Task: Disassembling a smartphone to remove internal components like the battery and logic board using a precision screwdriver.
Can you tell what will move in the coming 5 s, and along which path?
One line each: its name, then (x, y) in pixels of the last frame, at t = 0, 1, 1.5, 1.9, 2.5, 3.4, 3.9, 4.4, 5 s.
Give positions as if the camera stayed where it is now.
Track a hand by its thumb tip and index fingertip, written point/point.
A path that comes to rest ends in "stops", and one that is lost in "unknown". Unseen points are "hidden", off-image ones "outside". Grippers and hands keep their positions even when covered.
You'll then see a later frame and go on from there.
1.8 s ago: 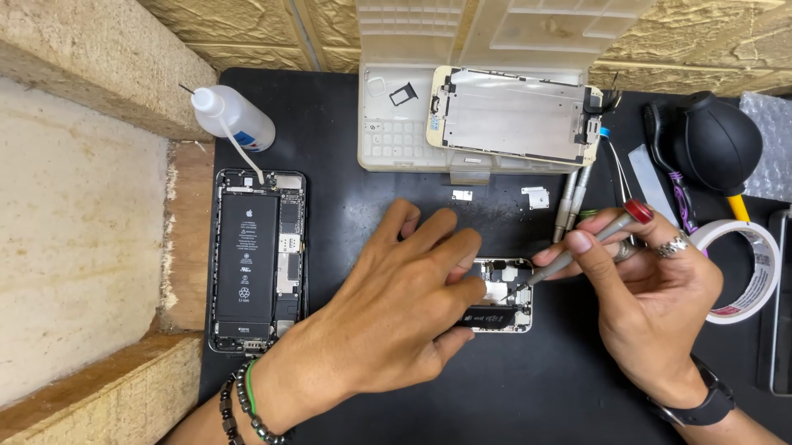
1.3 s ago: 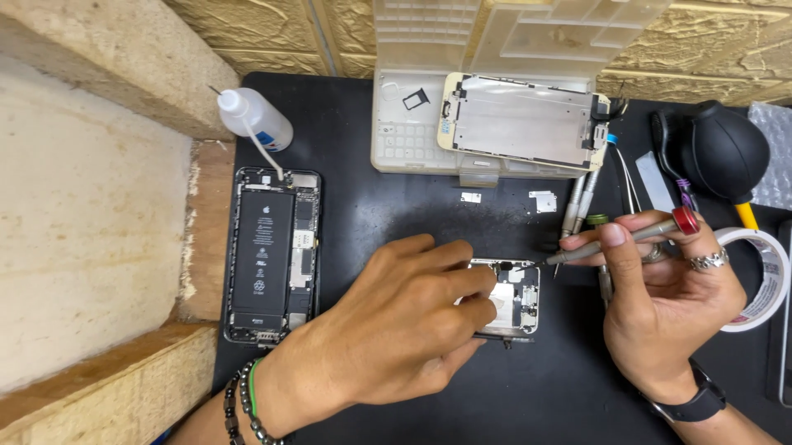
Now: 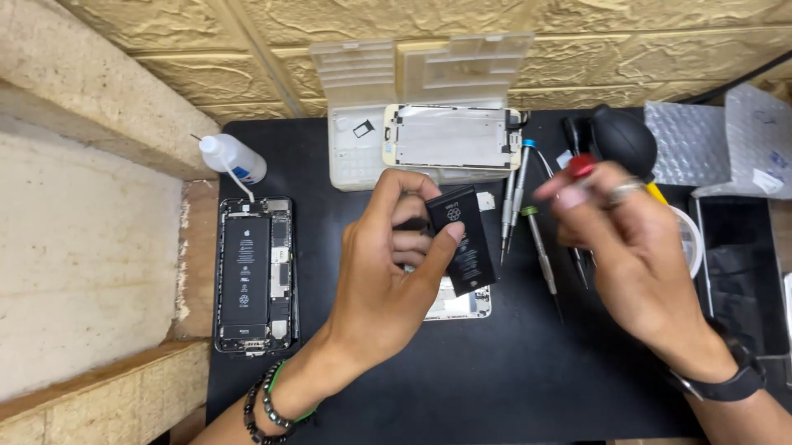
small black phone battery: (462, 240) (433, 123) (430, 129) (437, 132) (437, 132) (442, 141) stops
open white phone chassis: (433, 290) (433, 290) (433, 290) (433, 290) (433, 290) (430, 290) (433, 306) (432, 317) (427, 317)
red-capped screwdriver: (575, 177) (465, 98) (453, 98) (467, 96) (467, 91) (545, 206) (590, 215) (600, 288) (589, 288)
left hand: (460, 224)/(435, 208) (364, 206)/(353, 201) (353, 200)/(340, 192) (356, 196)/(336, 189) (356, 192)/(340, 201) (434, 350)/(425, 262) (400, 350)/(433, 287) (473, 408)/(401, 230) (434, 390)/(444, 232)
right hand: (564, 193)/(544, 193) (454, 110)/(498, 135) (442, 113)/(483, 129) (450, 120)/(495, 131) (446, 116)/(486, 126) (540, 212)/(530, 180) (600, 212)/(597, 197) (609, 291)/(622, 287) (591, 290)/(603, 283)

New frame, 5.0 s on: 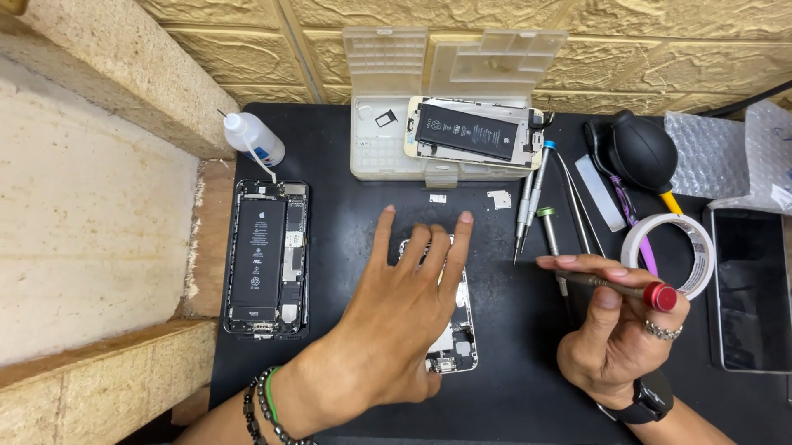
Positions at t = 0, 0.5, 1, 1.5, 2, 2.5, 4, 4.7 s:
red-capped screwdriver: (606, 284) (573, 259) (516, 230) (517, 238) (519, 223) (543, 223) (466, 296) (466, 296)
green-capped screwdriver: (557, 257) (557, 257) (557, 257) (557, 257) (557, 257) (557, 257) (561, 235) (475, 219)
left hand: (441, 377)/(466, 220) (435, 315)/(452, 212) (390, 249)/(408, 252) (379, 263)/(413, 263) (396, 254)/(412, 244) (386, 230)/(387, 242) (361, 216)/(368, 224) (367, 213)/(370, 234)
right hand: (608, 286)/(621, 279) (580, 265)/(598, 257) (527, 223)/(593, 170) (526, 238)/(576, 228) (526, 217)/(571, 210) (559, 223)/(615, 218) (566, 263)/(560, 190) (471, 219)/(521, 199)

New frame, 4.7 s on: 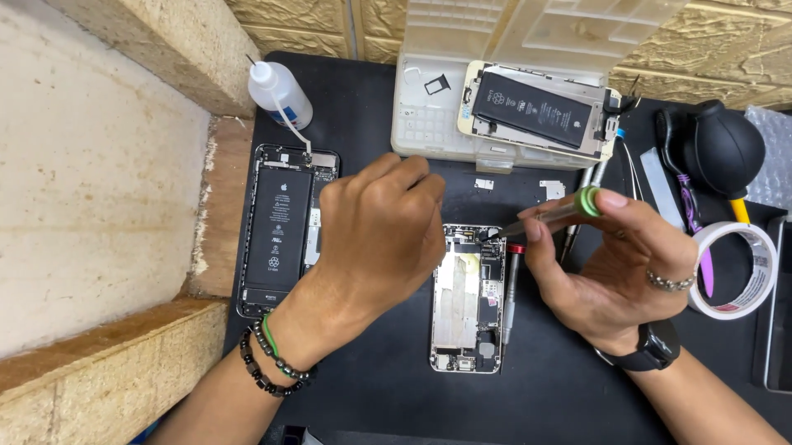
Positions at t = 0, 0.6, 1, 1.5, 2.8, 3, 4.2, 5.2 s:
green-capped screwdriver: (542, 220) (524, 222) (521, 235) (517, 235) (514, 252) (513, 249) (519, 243) (538, 173)
left hand: (405, 198)/(409, 225) (404, 198)/(407, 227) (404, 197)/(404, 226) (402, 200)/(404, 227) (398, 199)/(402, 228) (398, 199)/(402, 228) (403, 198)/(405, 228) (420, 213)/(423, 220)
right hand: (531, 218)/(610, 204) (519, 220)/(587, 213) (504, 232)/(565, 239) (484, 241)/(564, 236) (486, 271)/(562, 255) (496, 260)/(558, 251) (492, 259)/(578, 247) (517, 181)/(612, 166)

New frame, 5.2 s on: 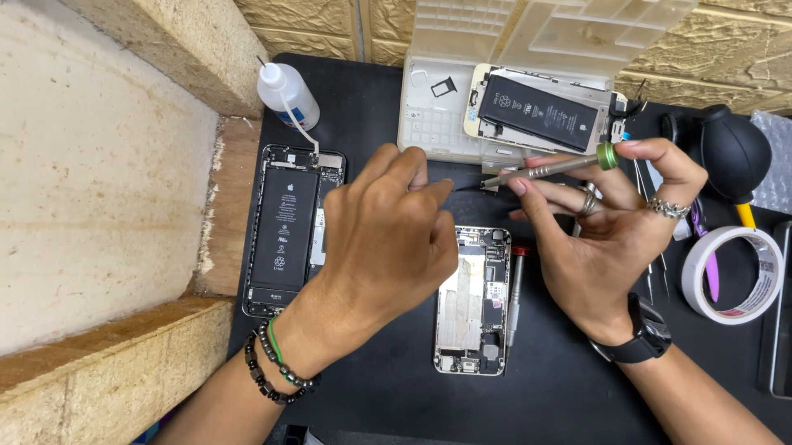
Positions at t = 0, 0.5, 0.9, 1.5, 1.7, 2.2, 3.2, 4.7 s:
red-capped screwdriver: (515, 300) (515, 300) (515, 300) (515, 300) (515, 300) (515, 300) (549, 264) (562, 231)
green-capped screwdriver: (544, 171) (541, 169) (612, 159) (644, 209) (632, 218) (620, 209) stops
left hand: (426, 211)/(428, 218) (442, 236)/(450, 192) (432, 224)/(445, 188) (423, 215)/(447, 186) (426, 216)/(447, 189) (420, 216)/(441, 191) (458, 254)/(446, 245) (449, 249)/(440, 239)
right hand: (522, 180)/(617, 165) (515, 182)/(607, 164) (583, 160)/(700, 131) (633, 219)/(649, 156) (626, 223)/(637, 165) (608, 220)/(650, 160) (561, 245)/(564, 218) (566, 230)/(630, 228)

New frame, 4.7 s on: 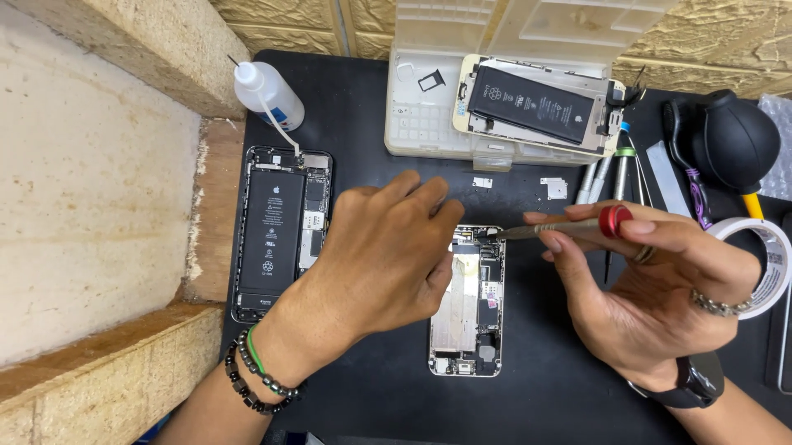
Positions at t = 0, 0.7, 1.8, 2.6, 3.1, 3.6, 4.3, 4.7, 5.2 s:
red-capped screwdriver: (557, 229) (564, 239) (563, 244) (574, 262) (575, 268) (560, 288) (560, 299) (550, 318) (546, 324)
left hand: (440, 250)/(430, 241) (439, 247)/(445, 248) (438, 249)/(433, 264) (425, 247)/(428, 264) (441, 240)/(437, 260) (480, 293)/(456, 276) (476, 304)/(451, 275) (493, 252)/(454, 255) (422, 200)/(397, 247)
right hand: (562, 227)/(627, 225) (563, 232)/(644, 240) (560, 240)/(643, 257) (570, 261)/(656, 270) (566, 266)/(653, 272) (543, 283)/(642, 292) (599, 311)/(549, 298) (518, 322)/(596, 341) (509, 325)/(584, 338)

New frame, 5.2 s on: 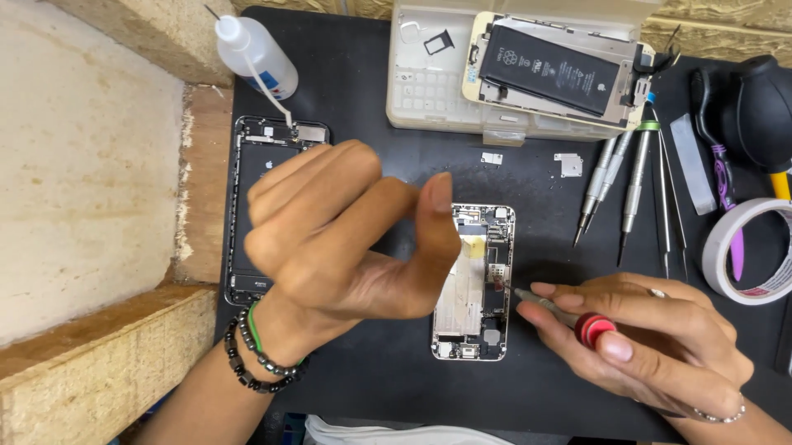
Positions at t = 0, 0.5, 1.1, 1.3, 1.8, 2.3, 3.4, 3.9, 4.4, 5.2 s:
open white phone chassis: (473, 283) (473, 283) (459, 293) (453, 283) (461, 289) (471, 288) (481, 279) stops
red-capped screwdriver: (558, 311) (556, 308) (522, 327) (501, 298) (504, 268) (508, 248) (529, 250) (541, 252) (541, 234) (629, 168)
left hand: (432, 175)/(402, 229) (484, 392)/(497, 186) (484, 367)/(439, 212) (515, 339)/(400, 211) (508, 358)/(423, 208) (534, 350)/(424, 236) (441, 173)/(453, 175) (443, 171)/(449, 173) (448, 171)/(452, 169) (474, 230)/(504, 195)
right hand: (516, 311)/(601, 327) (527, 293)/(596, 328) (499, 322)/(564, 355) (479, 302)/(534, 315) (472, 272)/(544, 274) (472, 257)/(542, 241) (493, 255)/(578, 258) (513, 267)/(593, 256) (521, 245)/(599, 236) (605, 169)/(737, 124)

